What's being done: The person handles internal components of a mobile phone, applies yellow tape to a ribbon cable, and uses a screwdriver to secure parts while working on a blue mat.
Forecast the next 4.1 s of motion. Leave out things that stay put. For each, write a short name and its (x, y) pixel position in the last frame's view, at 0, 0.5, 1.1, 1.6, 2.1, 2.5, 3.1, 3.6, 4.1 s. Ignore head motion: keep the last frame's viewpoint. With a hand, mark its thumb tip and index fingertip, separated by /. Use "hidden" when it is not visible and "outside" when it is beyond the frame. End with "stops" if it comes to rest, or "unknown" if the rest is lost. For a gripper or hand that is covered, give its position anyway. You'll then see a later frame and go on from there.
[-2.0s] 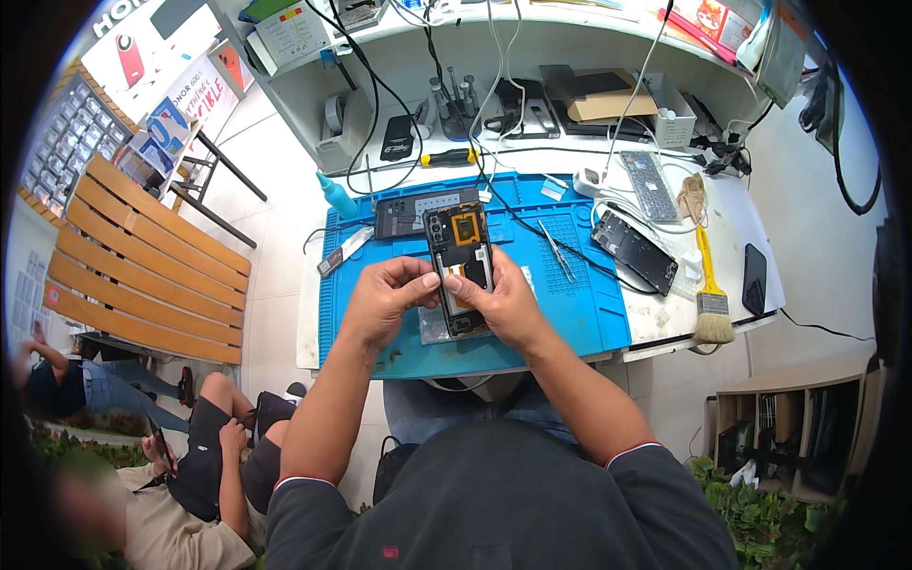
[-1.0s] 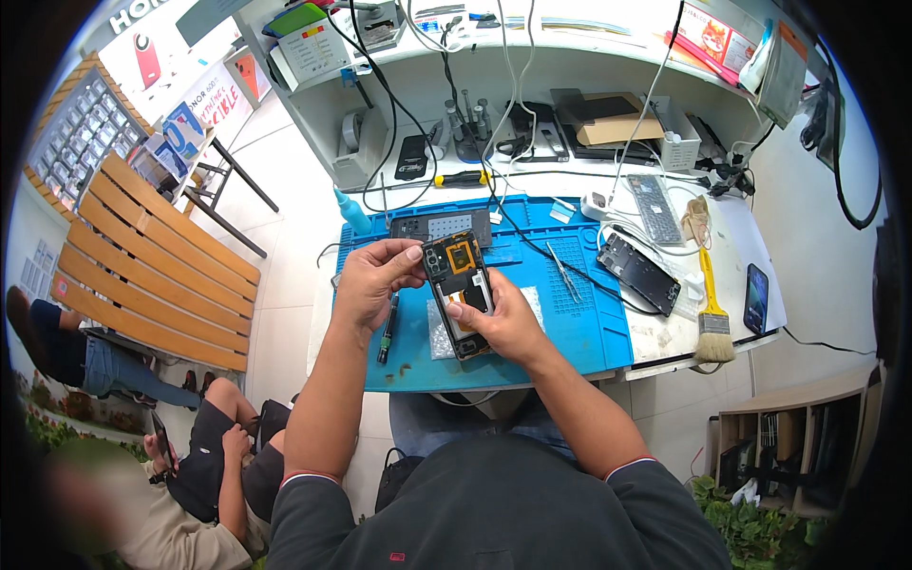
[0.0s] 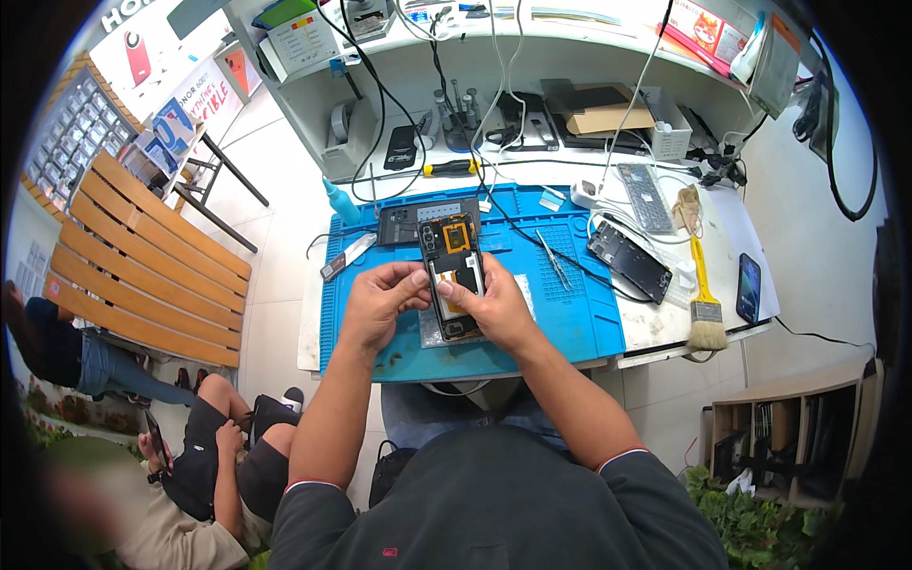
opened phone with orange ribbon cable: (456, 276) (449, 281) (447, 278) (449, 279) (458, 293) (452, 281) (445, 261) (465, 275) (469, 275)
left hand: (422, 275)/(426, 273) (415, 276)/(421, 274) (427, 278)/(426, 272) (425, 282)/(425, 273) (444, 297)/(444, 281) (433, 278)/(435, 267) (443, 302)/(423, 252) (461, 321)/(446, 265) (462, 321)/(448, 266)
right hand: (440, 284)/(447, 266) (474, 262)/(448, 263) (473, 262)/(456, 260) (471, 266)/(464, 260) (458, 268)/(451, 266) (473, 266)/(465, 272) (459, 303)/(458, 275) (463, 254)/(457, 241) (476, 247)/(467, 242)

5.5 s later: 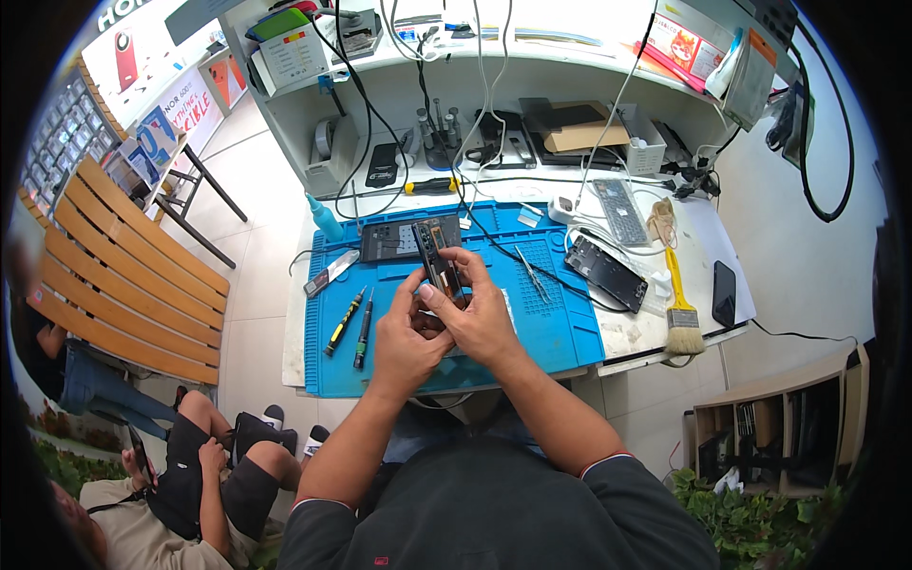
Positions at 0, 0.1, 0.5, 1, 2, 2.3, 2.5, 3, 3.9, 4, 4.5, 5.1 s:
opened phone with orange ribbon cable: (440, 274) (442, 274) (446, 268) (458, 319) (453, 325) stops
black and green precision screwdriver: (363, 332) (363, 332) (363, 332) (360, 324) (405, 231) (429, 223) (430, 223) (400, 258) (398, 297) (398, 297) (409, 322) (418, 328)
left hand: (463, 324)/(430, 270) (463, 323)/(430, 270) (470, 336)/(435, 269) (370, 336)/(361, 323) (424, 244)/(407, 204) (442, 241)/(423, 189) (443, 241)/(426, 191) (420, 261)/(381, 212) (420, 298)/(382, 258) (420, 301)/(381, 259) (432, 329)/(396, 292) (438, 335)/(423, 305)
right hand: (425, 291)/(441, 258) (425, 291)/(441, 256) (436, 287)/(447, 252) (469, 344)/(449, 314) (464, 354)/(454, 318) (462, 354)/(462, 311) (462, 355)/(462, 312) stops

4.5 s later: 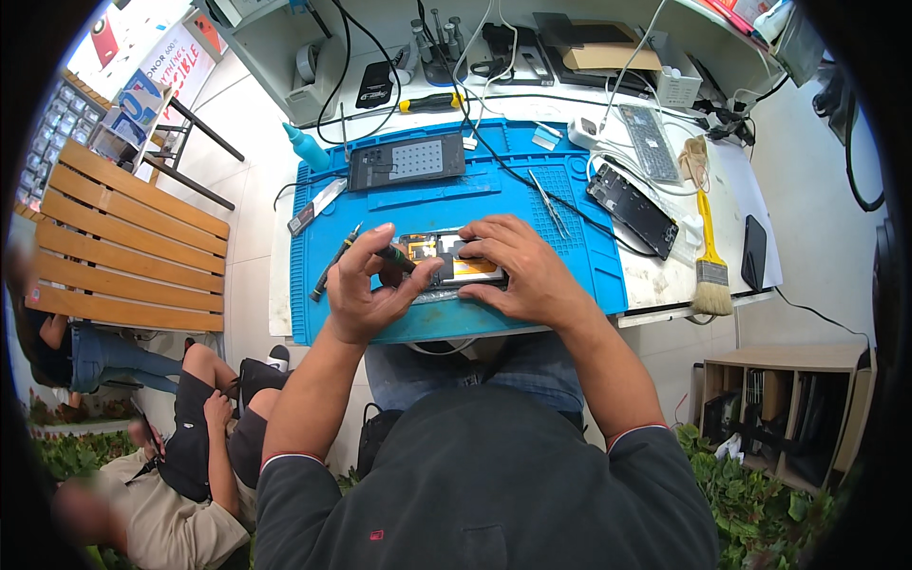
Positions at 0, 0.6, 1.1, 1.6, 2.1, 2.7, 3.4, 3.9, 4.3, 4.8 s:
black and green precision screwdriver: (400, 261) (409, 269) hidden hidden hidden (432, 151) (421, 151) (380, 221) (384, 220) (408, 265)
left hand: (430, 266)/(384, 225) (436, 275)/(416, 241) (416, 276)/(432, 255) (421, 276)/(438, 257) (430, 277)/(458, 255) (448, 169)/(425, 102) (438, 164)/(401, 100) (404, 223)/(365, 175) (408, 225)/(370, 176) (426, 276)/(418, 244)

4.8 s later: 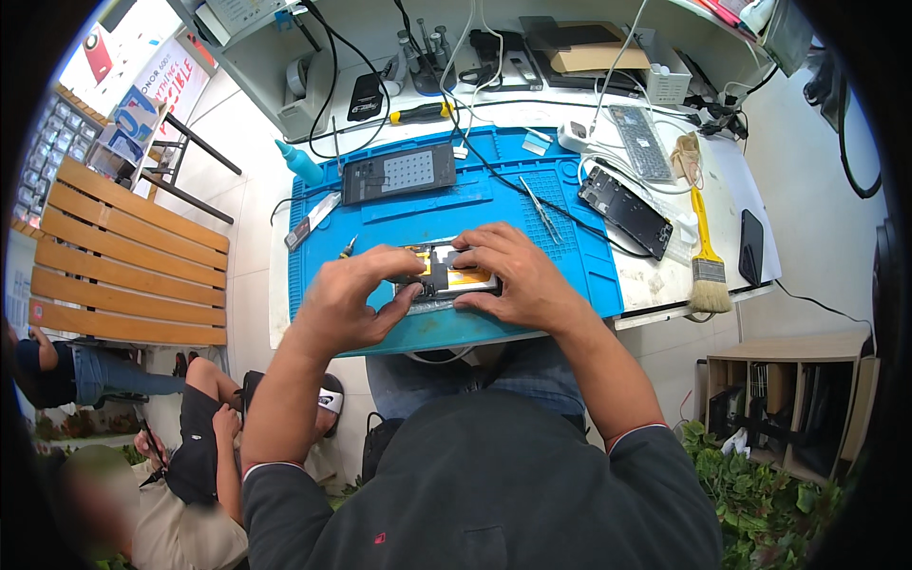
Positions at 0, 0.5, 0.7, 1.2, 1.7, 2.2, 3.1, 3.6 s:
black and green precision screwdriver: (400, 278) hidden hidden hidden hidden hidden (346, 240) (364, 250)
left hand: (419, 287)/(410, 257) (433, 296)/(433, 279) (424, 286)/(433, 268) (418, 277)/(431, 262) (418, 271)/(431, 258) (432, 285)/(449, 277) (359, 241)/(350, 236) (372, 250)/(362, 250)

